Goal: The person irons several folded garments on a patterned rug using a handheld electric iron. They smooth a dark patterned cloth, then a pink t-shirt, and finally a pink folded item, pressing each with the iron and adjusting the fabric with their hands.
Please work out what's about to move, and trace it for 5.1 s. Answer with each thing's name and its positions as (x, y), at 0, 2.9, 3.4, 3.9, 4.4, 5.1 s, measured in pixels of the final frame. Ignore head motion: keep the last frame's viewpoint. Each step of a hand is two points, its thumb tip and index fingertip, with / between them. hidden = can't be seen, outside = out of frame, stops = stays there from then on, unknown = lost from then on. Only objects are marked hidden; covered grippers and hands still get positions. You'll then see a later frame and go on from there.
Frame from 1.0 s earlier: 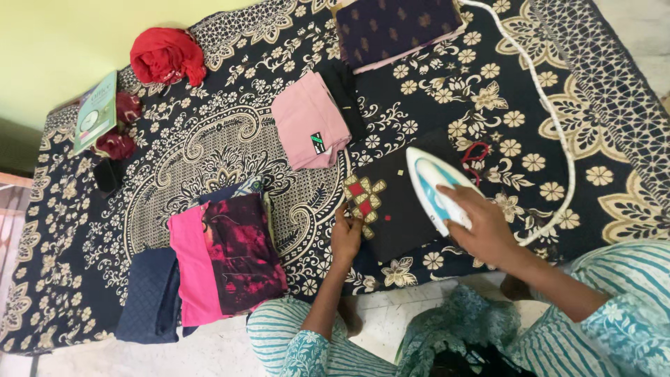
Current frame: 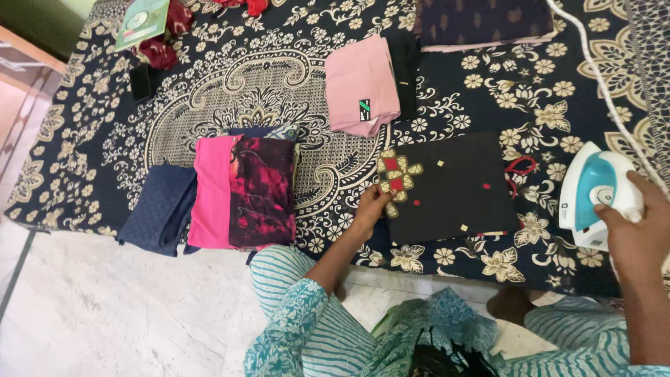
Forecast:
white and teal electric iron: (599, 197) (549, 184) (555, 176) (544, 183) (546, 184) (540, 183)
folded black cloth with red and gold motif: (448, 188) (158, 207) stops
left hand: (394, 193)/(393, 191) (161, 259)/(129, 275) (250, 198)/(230, 189) (340, 135)/(333, 126) (347, 120)/(334, 134) (365, 100)/(360, 107)
right hand: (593, 212)/(623, 185) (543, 195)/(567, 167) (542, 193)/(563, 163) (534, 209)/(550, 170) (536, 216)/(546, 175) (532, 215)/(539, 176)

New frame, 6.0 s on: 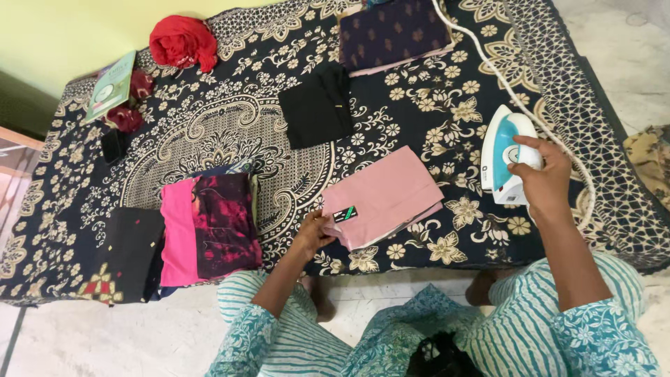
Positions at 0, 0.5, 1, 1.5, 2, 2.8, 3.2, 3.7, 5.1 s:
white and teal electric iron: (509, 156) (413, 178) (388, 188) (403, 179) (401, 183) (379, 209) (408, 181) (403, 183) (397, 192)
left hand: (329, 210)/(327, 206) (369, 225)/(350, 190) (368, 231)/(342, 198) (368, 229)/(342, 193) (369, 232)/(339, 196) (369, 234)/(341, 195) (371, 234)/(341, 195) (374, 233)/(349, 194) (377, 236)/(348, 197)
right hand: (509, 168)/(514, 141) (427, 191)/(423, 156) (400, 201)/(393, 167) (412, 201)/(408, 168) (413, 196)/(407, 163) (396, 225)/(382, 194) (420, 191)/(413, 158) (418, 196)/(413, 166) (411, 203)/(403, 178)

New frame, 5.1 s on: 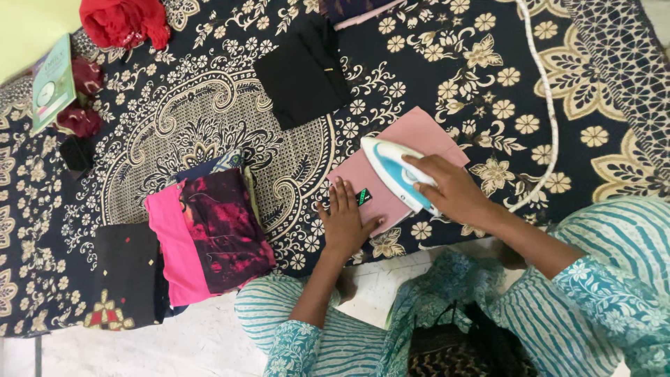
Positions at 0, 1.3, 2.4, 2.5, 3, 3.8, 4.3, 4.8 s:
white and teal electric iron: (401, 175) (532, 109) (528, 120) (528, 120) (398, 160) (404, 159) (394, 178) (419, 148)
folded light pink garment: (398, 170) (387, 165) (419, 98) (408, 141) (393, 167) stops
left hand: (383, 219)/(344, 182) (347, 170)/(329, 173) (375, 137)/(389, 119) (361, 183)/(375, 167) (365, 212)/(362, 184) (371, 230)/(360, 191) (379, 217)/(343, 179) (380, 219)/(340, 179)
right hand: (418, 185)/(405, 157) (534, 119)/(541, 79) (530, 123)/(533, 84) (529, 124)/(531, 86) (415, 174)/(407, 144) (419, 168)/(411, 140) (413, 190)/(404, 162) (434, 161)/(426, 133)

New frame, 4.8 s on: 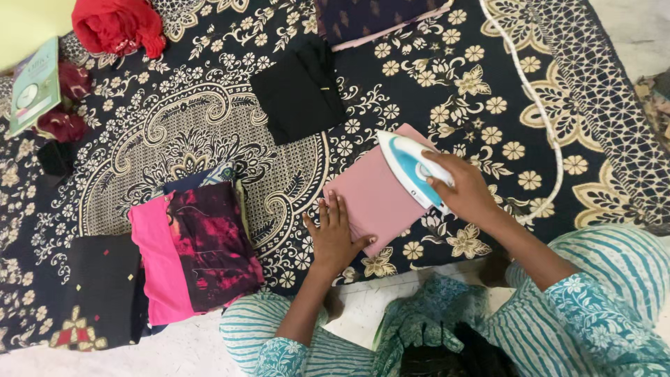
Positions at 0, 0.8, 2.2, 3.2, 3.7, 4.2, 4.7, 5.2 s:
white and teal electric iron: (416, 170) (396, 201) (395, 201) (456, 151) (394, 206) (428, 168) (387, 219) (441, 143)
right hand: (430, 182)/(423, 155) (418, 211)/(404, 187) (419, 212)/(405, 185) (452, 172)/(450, 143) (416, 219)/(398, 188) (448, 181)/(436, 146) (416, 226)/(401, 200) (455, 148)/(455, 119)

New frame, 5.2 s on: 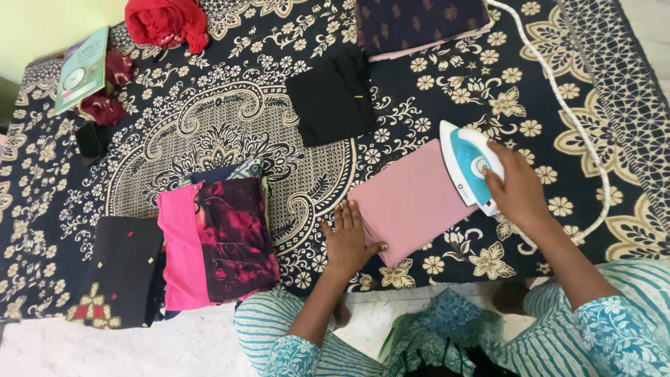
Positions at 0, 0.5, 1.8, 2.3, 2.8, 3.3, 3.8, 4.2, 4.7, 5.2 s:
white and teal electric iron: (471, 167) (404, 237) (346, 202) (370, 231) (439, 212) (428, 236) (377, 216) (425, 192) (422, 222) (362, 254)
left hand: (387, 247)/(349, 202) (369, 239)/(350, 199) (342, 196)/(318, 172) (337, 191)/(320, 170) (353, 190)/(346, 179) (351, 186)/(349, 187) (353, 174)/(351, 174) (345, 170)/(344, 170) (354, 180)/(349, 177) (351, 180)/(345, 176)
right hand: (485, 173)/(489, 144) (427, 245)/(418, 216) (354, 217)/(347, 187) (381, 250)/(379, 216) (456, 237)/(468, 198) (441, 264)/(445, 228) (384, 217)/(382, 187) (442, 202)/(447, 169) (435, 234)/(439, 202) (372, 271)/(361, 238)

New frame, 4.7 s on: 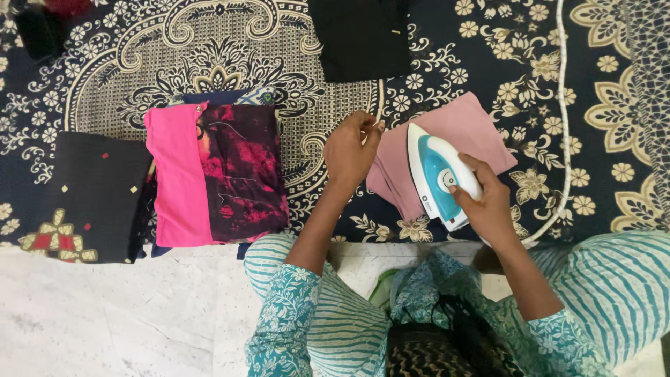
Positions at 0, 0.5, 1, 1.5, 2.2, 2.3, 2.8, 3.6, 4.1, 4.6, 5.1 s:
white and teal electric iron: (441, 178) (382, 204) (422, 190) (426, 183) (439, 171) (439, 173) (446, 166) (494, 143) (562, 123) (576, 129) (576, 129)
left hand: (380, 125)/(372, 123) (375, 127)/(367, 122) (373, 137)/(370, 135) (379, 177)/(384, 165) (380, 177)/(381, 173) (381, 178)/(382, 171) (392, 194)/(398, 163) (393, 173)/(386, 165) (377, 152)/(367, 141) (370, 153)/(367, 146) (379, 149)/(372, 142)
right hand: (453, 190)/(461, 159) (389, 222)/(382, 188) (434, 205)/(435, 171) (439, 196)/(442, 161) (457, 180)/(459, 145) (456, 181)/(459, 146) (464, 176)/(466, 143) (511, 149)/(517, 114) (574, 131)/(592, 100) (478, 171)/(472, 148) (460, 183)/(456, 163)

